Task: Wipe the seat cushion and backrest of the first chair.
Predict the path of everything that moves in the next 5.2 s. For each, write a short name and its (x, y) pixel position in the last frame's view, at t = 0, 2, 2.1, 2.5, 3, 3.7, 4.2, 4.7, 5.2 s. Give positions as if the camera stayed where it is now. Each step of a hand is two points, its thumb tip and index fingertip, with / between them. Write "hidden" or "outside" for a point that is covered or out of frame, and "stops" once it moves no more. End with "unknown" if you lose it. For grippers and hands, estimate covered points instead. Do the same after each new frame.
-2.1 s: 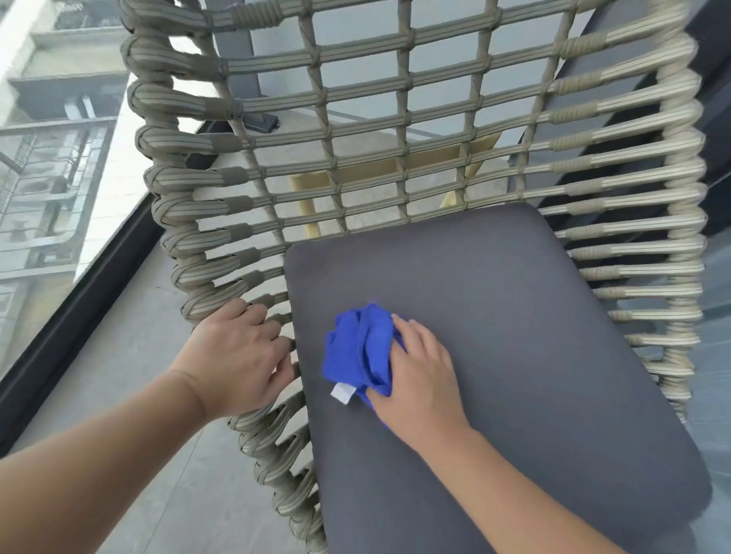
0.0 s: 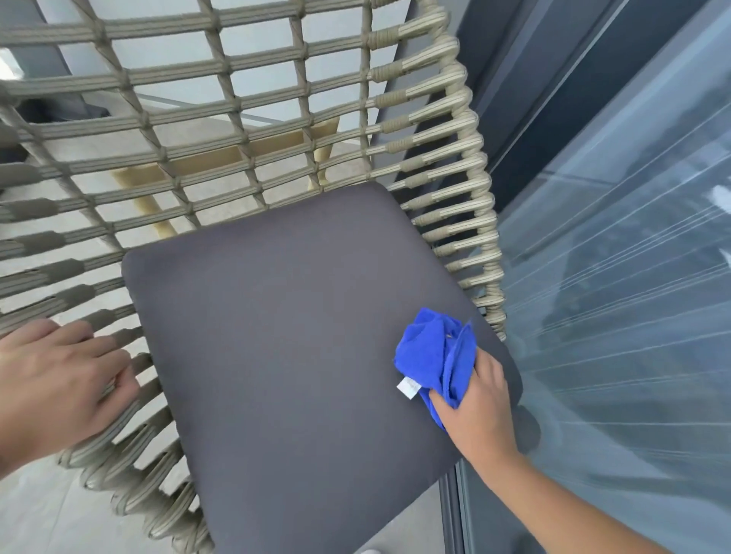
blue cleaning cloth: (436, 358) (458, 330) (460, 319) (381, 335) (238, 392) (391, 253) (366, 257) (238, 298) (350, 218)
right hand: (429, 387)/(448, 344) (448, 353)/(469, 317) (445, 335)/(472, 311) (357, 368)/(388, 335) (238, 433)/(239, 374) (380, 271)/(404, 249) (346, 280)/(366, 265) (225, 337)/(244, 291) (349, 241)/(362, 234)

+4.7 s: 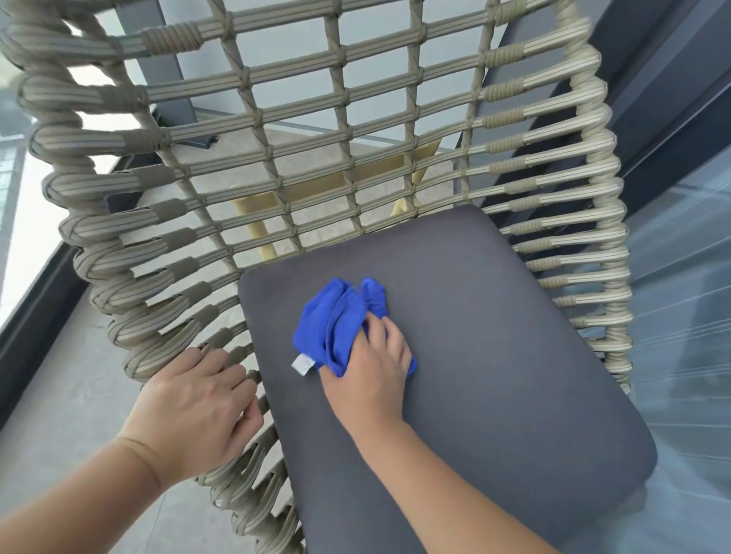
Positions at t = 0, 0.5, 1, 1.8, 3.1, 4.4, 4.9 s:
blue cleaning cloth: (340, 326) (456, 248) (440, 262) (291, 328) (282, 300) outside (459, 137)
left hand: (255, 385)/(225, 409) (253, 388)/(225, 408) (253, 391)/(227, 409) (256, 385)/(229, 407) outside outside outside
right hand: (328, 364)/(346, 318) (455, 272)/(468, 265) (415, 291)/(441, 265) (283, 377)/(298, 315) (279, 328)/(288, 310) outside (455, 125)/(457, 132)

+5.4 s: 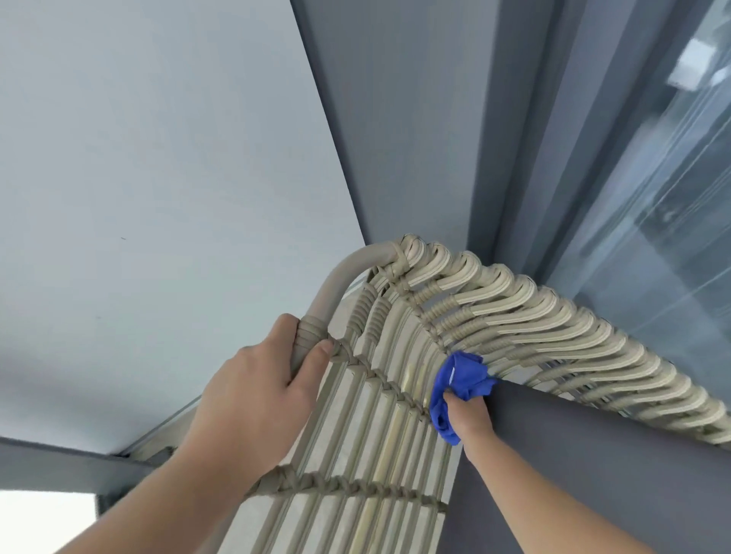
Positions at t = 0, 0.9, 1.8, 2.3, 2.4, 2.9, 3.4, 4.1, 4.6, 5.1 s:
blue cleaning cloth: (459, 388) (434, 352) (442, 346) (455, 400) (454, 398) (436, 352) (358, 279) (448, 431) (443, 431) (424, 407)
left hand: (324, 339)/(300, 360) (325, 330)/(297, 360) (327, 329)/(291, 359) (327, 333)/(290, 363) (326, 331)/(289, 361) (330, 332)/(293, 360) (317, 331)/(290, 368) (318, 317)/(283, 368) stops
right hand: (445, 395)/(448, 394) (420, 366)/(417, 365) (432, 362)/(435, 353) (442, 405)/(442, 406) (444, 401)/(444, 402) (418, 370)/(422, 376) (340, 329)/(339, 316) (435, 448)/(435, 443) (430, 455)/(429, 450) (412, 429)/(412, 425)

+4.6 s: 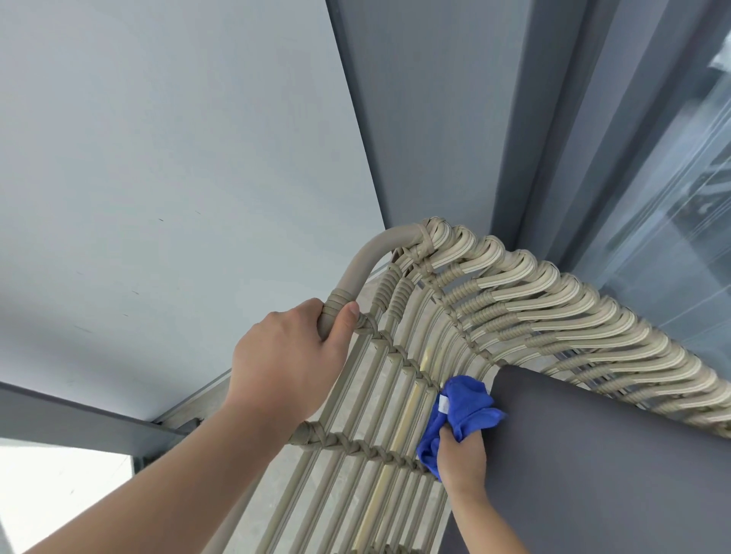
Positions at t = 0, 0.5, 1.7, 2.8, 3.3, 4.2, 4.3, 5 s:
blue cleaning cloth: (459, 415) (442, 389) (386, 367) (444, 447) (428, 426) (326, 474) (302, 496) (432, 480)
left hand: (349, 296)/(315, 344) (349, 299)/(313, 345) (347, 300)/(311, 345) (351, 299)/(316, 344) (350, 299)/(316, 341) (247, 436)/(250, 502) (240, 434)/(231, 501) (240, 425)/(230, 503)
right hand: (445, 437)/(445, 432) (429, 409)/(430, 405) (368, 395)/(378, 411) (426, 465)/(430, 466) (411, 450)/(417, 455) (297, 506)/(315, 482) (268, 533)/(282, 522) (411, 499)/(434, 476)

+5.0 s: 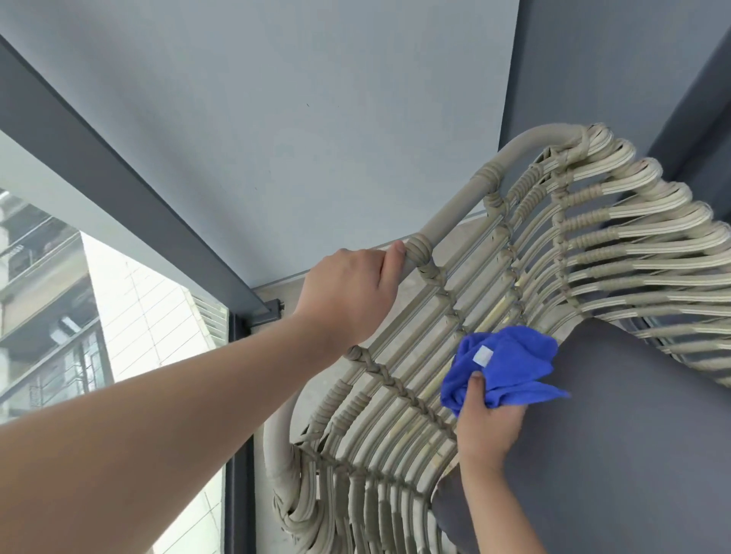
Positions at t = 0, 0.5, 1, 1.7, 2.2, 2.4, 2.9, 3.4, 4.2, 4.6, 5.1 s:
blue cleaning cloth: (503, 367) (485, 403) (479, 379) (449, 323) (486, 347) (504, 383) (487, 406) (485, 402) (468, 340) (452, 335) (466, 459)
left hand: (396, 237)/(380, 284) (396, 239)/(376, 295) (394, 235)/(373, 287) (395, 241)/(374, 288) (396, 240)/(365, 290) (395, 240)/(363, 288) (396, 241)/(364, 290) (396, 239)/(363, 289) (394, 239)/(362, 286) (385, 243)/(360, 290) (382, 243)/(359, 287)
right hand: (479, 375)/(504, 366) (465, 410)/(479, 406) (458, 386)/(464, 376) (425, 335)/(441, 319) (467, 359)/(475, 356) (485, 388)/(495, 378) (465, 384)/(486, 395) (459, 406)/(469, 404) (431, 342)/(454, 323) (424, 353)/(440, 338) (443, 463)/(453, 456)

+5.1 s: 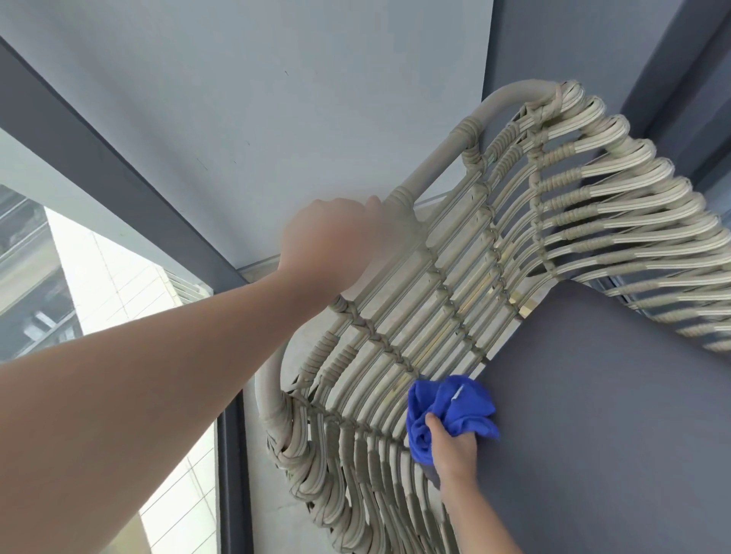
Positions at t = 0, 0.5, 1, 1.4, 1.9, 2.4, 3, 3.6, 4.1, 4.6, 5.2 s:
blue cleaning cloth: (450, 412) (426, 413) (423, 402) (402, 373) (357, 339) (439, 395) (425, 456) (405, 458) (336, 370) (386, 439) (438, 493)
left hand: (365, 198)/(343, 240) (365, 200)/(344, 240) (362, 202)/(343, 239) (364, 198)/(344, 238) (365, 193)/(346, 240) (325, 270)/(316, 276) (284, 388)/(272, 365) (283, 388)/(273, 367) (289, 384)/(275, 373) (288, 379)/(277, 373) (291, 384)/(280, 377)
right hand: (429, 416)/(438, 410) (405, 422)/(416, 415) (397, 409)/(402, 405) (373, 386)/(384, 373) (314, 360)/(338, 342) (418, 413)/(427, 398) (425, 490)/(425, 473) (406, 488)/(404, 484) (325, 414)/(332, 394) (394, 478)/(392, 479) (447, 517)/(435, 504)

